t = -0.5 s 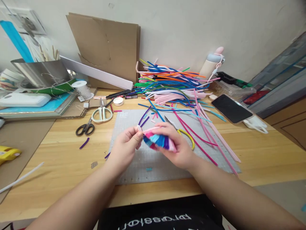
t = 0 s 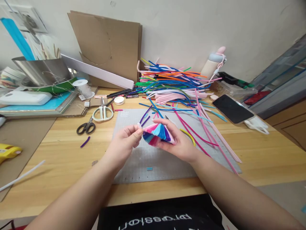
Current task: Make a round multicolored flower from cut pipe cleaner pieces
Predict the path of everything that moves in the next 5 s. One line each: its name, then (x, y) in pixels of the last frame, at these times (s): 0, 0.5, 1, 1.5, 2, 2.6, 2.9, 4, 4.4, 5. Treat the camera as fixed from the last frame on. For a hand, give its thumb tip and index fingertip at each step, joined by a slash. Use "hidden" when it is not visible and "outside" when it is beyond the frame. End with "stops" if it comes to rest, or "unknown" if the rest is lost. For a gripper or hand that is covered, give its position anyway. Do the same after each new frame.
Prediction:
multicolored pipe cleaner flower: (157, 134) (157, 155) (156, 155) (155, 150) (155, 146) (155, 149) (156, 150) (154, 157) stops
left hand: (146, 130)/(143, 137) (153, 140)/(151, 145) (155, 140)/(151, 143) (155, 140)/(151, 136) (155, 139)/(151, 140) (154, 140)/(151, 140) (153, 140)/(152, 139) (153, 141)/(155, 141) stops
right hand: (157, 144)/(154, 123) (154, 146)/(150, 143) (154, 145)/(153, 147) (155, 139)/(153, 137) (158, 139)/(156, 139) (159, 140)/(156, 139) (160, 139)/(157, 138) (159, 140)/(155, 139) stops

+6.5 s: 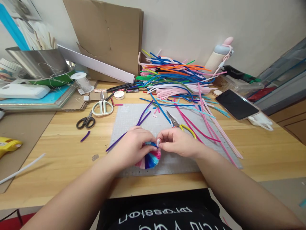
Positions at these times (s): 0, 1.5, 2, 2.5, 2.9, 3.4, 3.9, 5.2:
multicolored pipe cleaner flower: (150, 157) (144, 165) (141, 168) (146, 141) (149, 139) (152, 142) (155, 139) (140, 131)
scissors with yellow and orange handles: (180, 127) (180, 127) (180, 127) (180, 127) (180, 127) (180, 127) (180, 127) (177, 133)
left hand: (156, 148)/(156, 147) (152, 153)/(153, 154) (158, 155)/(157, 155) (149, 127)/(148, 130) (153, 139)/(154, 138) (153, 135)/(151, 141) (156, 136)/(154, 139) (145, 126)/(145, 127)
right hand: (160, 148)/(159, 147) (157, 155)/(155, 154) (161, 151)/(159, 156) (163, 140)/(164, 142) (158, 138)/(159, 141) (155, 136)/(154, 135) (165, 126)/(162, 125) (169, 140)/(178, 140)

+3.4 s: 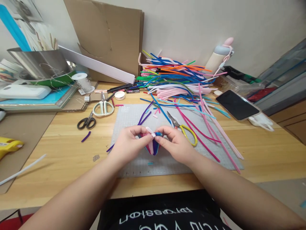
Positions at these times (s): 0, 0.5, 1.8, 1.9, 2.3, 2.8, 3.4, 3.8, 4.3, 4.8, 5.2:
multicolored pipe cleaner flower: (153, 142) (156, 140) (141, 131) (141, 132) (140, 131) (141, 135) (142, 135) (142, 133) (156, 136) (157, 140) (160, 144)
scissors with yellow and orange handles: (181, 129) (181, 129) (178, 134) (170, 142) (167, 142) (162, 141) (162, 141) (165, 142) (169, 126) (174, 125) (174, 125)
left hand: (154, 136)/(152, 141) (157, 137)/(155, 139) (146, 126)/(146, 128) (147, 127)/(146, 127) (143, 126)/(144, 125) (148, 135)/(149, 137) (147, 134)/(147, 138) (148, 133)/(149, 134) (155, 134)/(153, 132) (153, 132)/(152, 133) (154, 134)/(152, 139)
right hand: (156, 137)/(154, 136) (166, 127)/(163, 126) (169, 140)/(178, 141) (163, 146)/(173, 144) (161, 148)/(171, 145) (155, 144)/(165, 145) (156, 143)/(167, 144) (158, 139)/(166, 146) (164, 125)/(161, 120) (156, 137)/(157, 137) (156, 144)/(159, 145)

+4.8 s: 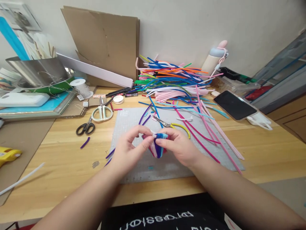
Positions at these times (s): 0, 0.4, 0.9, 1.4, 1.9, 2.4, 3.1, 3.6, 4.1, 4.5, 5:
multicolored pipe cleaner flower: (157, 144) (160, 148) (159, 146) (165, 139) (169, 147) (157, 143) (157, 141) (161, 146) (161, 142) (161, 141) (157, 143)
left hand: (152, 137)/(151, 138) (153, 139)/(152, 143) (157, 141)/(156, 135) (156, 140)/(150, 135) (170, 164)/(165, 136) (157, 138)/(155, 134) (160, 146)/(161, 132) (168, 153)/(170, 138) (167, 147)/(167, 134) (167, 145)/(166, 133) unknown
right hand: (155, 141)/(156, 142) (156, 149)/(159, 150) (158, 137)/(160, 141) (165, 136)/(164, 134) (163, 134)/(163, 137) (168, 154)/(157, 153) (169, 164)/(156, 153) (167, 168)/(156, 155) (166, 166)/(156, 152) (167, 166)/(155, 153) (165, 161)/(157, 157)

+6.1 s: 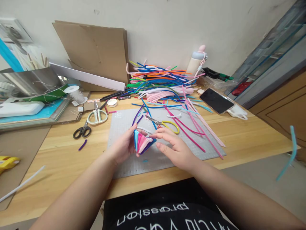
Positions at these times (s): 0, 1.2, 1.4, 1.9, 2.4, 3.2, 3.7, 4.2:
multicolored pipe cleaner flower: (143, 142) (149, 153) (148, 153) (148, 154) (147, 155) (148, 161) stops
left hand: (139, 125)/(149, 134) (153, 145)/(149, 150) (153, 145)/(149, 150) (153, 146)/(151, 148) (154, 147)/(152, 152) (155, 153)/(150, 156) (154, 150)/(149, 154) (155, 152)/(150, 156)
right hand: (157, 144)/(150, 139) (154, 142)/(154, 145) (156, 145)/(152, 148) (155, 145)/(155, 144) (156, 145)/(155, 148) (152, 148)/(157, 154) (153, 149)/(154, 153) (151, 152)/(156, 157)

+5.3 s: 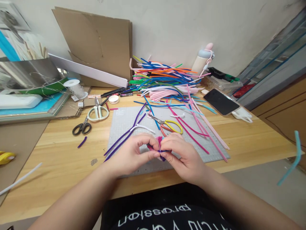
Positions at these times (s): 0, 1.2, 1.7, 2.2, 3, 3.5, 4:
multicolored pipe cleaner flower: (158, 149) (157, 157) (157, 162) (158, 161) (158, 160) (156, 159) (159, 141)
left hand: (162, 154)/(158, 154) (161, 152)/(156, 152) (160, 149)/(156, 152) (160, 149)/(157, 152) (161, 149)/(156, 153) (161, 151)/(156, 155) (164, 157)/(160, 127)
right hand: (163, 154)/(160, 156) (161, 152)/(160, 152) (162, 150)/(160, 155) (161, 149)/(160, 157) (162, 151)/(161, 159) (162, 151)/(161, 156) (169, 133)/(166, 133)

